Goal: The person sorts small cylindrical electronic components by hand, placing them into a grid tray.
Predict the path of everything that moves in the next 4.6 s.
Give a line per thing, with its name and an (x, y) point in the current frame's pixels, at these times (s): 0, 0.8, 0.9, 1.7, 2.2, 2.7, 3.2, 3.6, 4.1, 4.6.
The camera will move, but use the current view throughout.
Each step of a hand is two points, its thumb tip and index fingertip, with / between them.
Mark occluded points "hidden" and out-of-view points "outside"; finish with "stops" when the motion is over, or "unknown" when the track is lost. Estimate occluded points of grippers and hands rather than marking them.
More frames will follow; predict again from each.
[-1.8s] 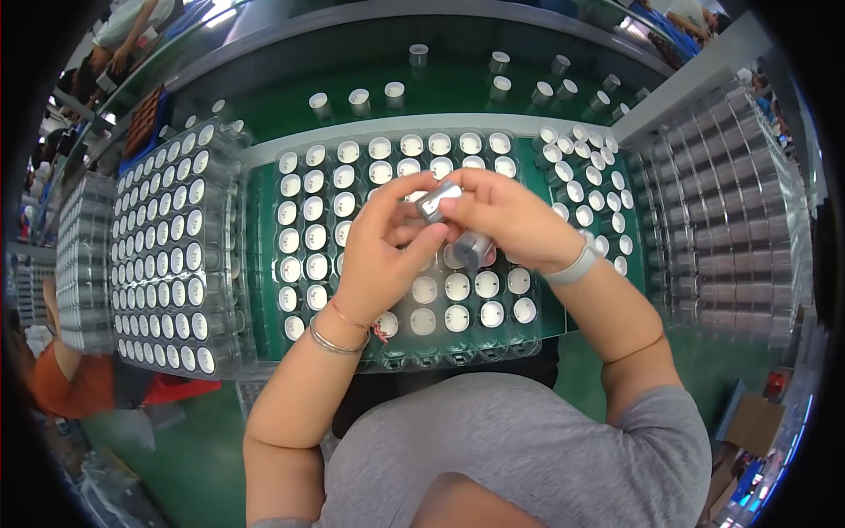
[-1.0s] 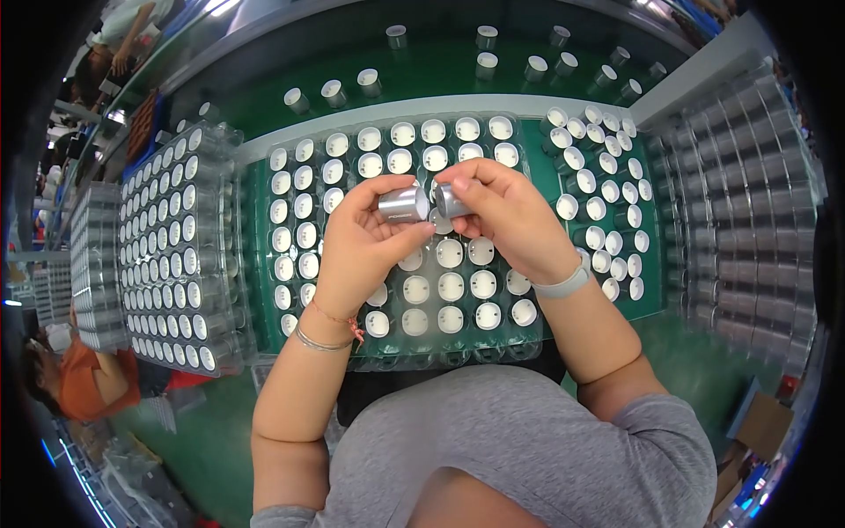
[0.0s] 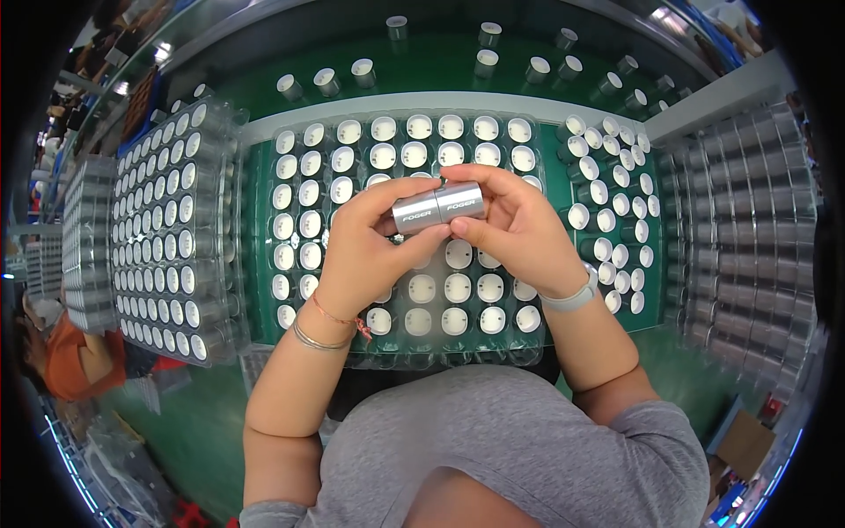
silver cylindrical component with white cap: (416, 213) (415, 212) (415, 212) (414, 202) (416, 202) (418, 205) (418, 207) (417, 212) (281, 157) (242, 341)
silver cylindrical component with white cap: (459, 202) (457, 200) (457, 200) (467, 197) (466, 196) (461, 202) (460, 203) (459, 207) (456, 213) (326, 343)
left hand: (441, 232)/(435, 185) (440, 229)/(434, 186) (440, 229)/(434, 186) (430, 217)/(432, 177) (436, 224)/(415, 161) (439, 226)/(418, 163) (437, 227)/(417, 162) (438, 228)/(422, 174) (233, 153)/(272, 108) (247, 347)/(242, 314)
right hand: (456, 226)/(441, 170) (453, 220)/(439, 162) (453, 220)/(439, 162) (466, 208)/(455, 168) (458, 219)/(486, 123) (454, 224)/(461, 140) (452, 227)/(450, 153) (453, 229)/(446, 172) (454, 236)/(446, 192) (333, 359)/(315, 333)

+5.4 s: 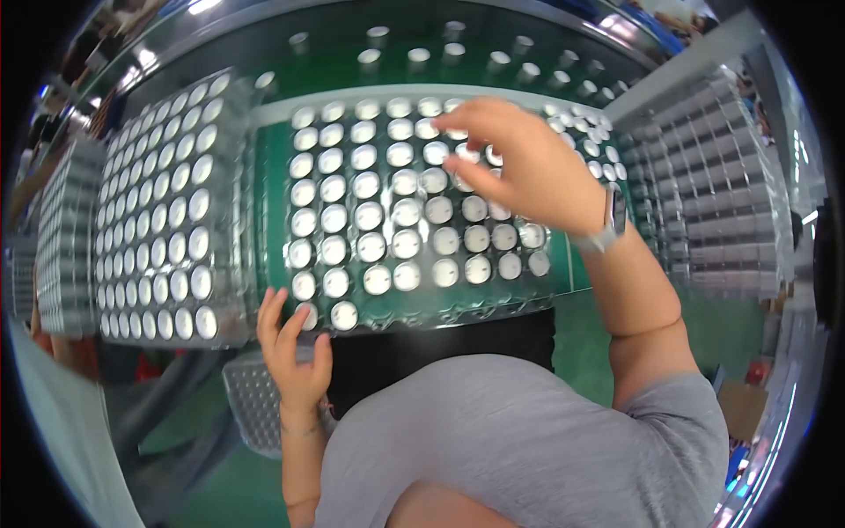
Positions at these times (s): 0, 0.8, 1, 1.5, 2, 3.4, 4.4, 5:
silver cylindrical component with white cap: (498, 61) (483, 43) (479, 38) (455, 167) (432, 171) stops
silver cylindrical component with white cap: (527, 74) (510, 122) (503, 140) (480, 202) (492, 159) (471, 164) (476, 172) (472, 164)
left hand: (322, 335)/(307, 310) (320, 317)/(249, 325) (340, 253)/(324, 216) (463, 185)/(461, 147) (441, 189)/(433, 150) (449, 193)/(445, 157) (442, 189)/(446, 162) (440, 198)/(439, 160)
right hand: (459, 160)/(444, 125) (483, 68)/(483, 54) (474, 45)/(469, 27) (463, 163)/(439, 158) (487, 143)/(477, 152) (468, 185)/(446, 146) (472, 166)/(457, 154) (464, 189)/(455, 147)

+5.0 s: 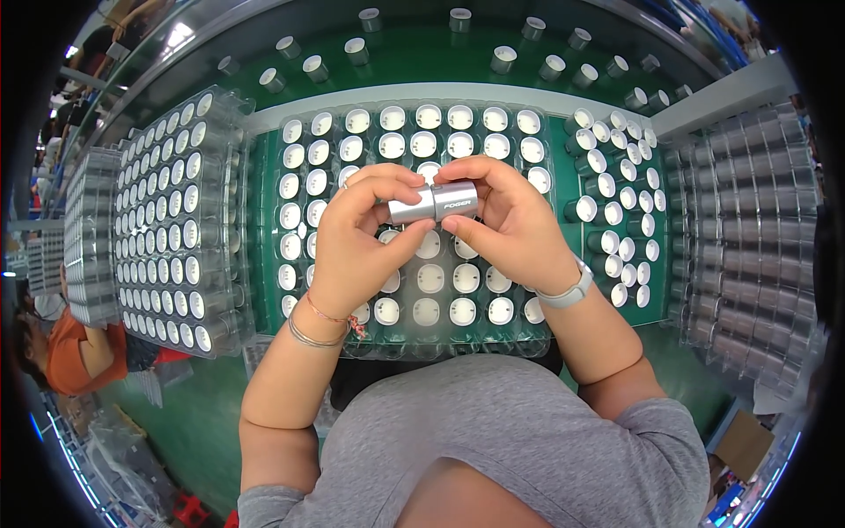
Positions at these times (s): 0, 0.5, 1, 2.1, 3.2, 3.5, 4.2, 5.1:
silver cylindrical component with white cap: (412, 206) (409, 206) (409, 207) (409, 211) (421, 214) (425, 204) (393, 184) (415, 198)
silver cylindrical component with white cap: (456, 201) (454, 202) (455, 203) (453, 206) (466, 209) (473, 202) (491, 199) (459, 187)
left hand: (424, 231)/(419, 192) (430, 229)/(411, 171) (428, 230)/(408, 168) (428, 235)/(409, 167) (444, 236)/(436, 182) (432, 234)/(418, 174) (392, 189)/(398, 143) (428, 222)/(417, 164)
right hand: (448, 226)/(441, 175) (448, 230)/(442, 163) (449, 229)/(447, 152) (446, 232)/(438, 176) (442, 235)/(438, 174) (449, 224)/(448, 166) (462, 201)/(463, 173) (458, 211)/(455, 150)

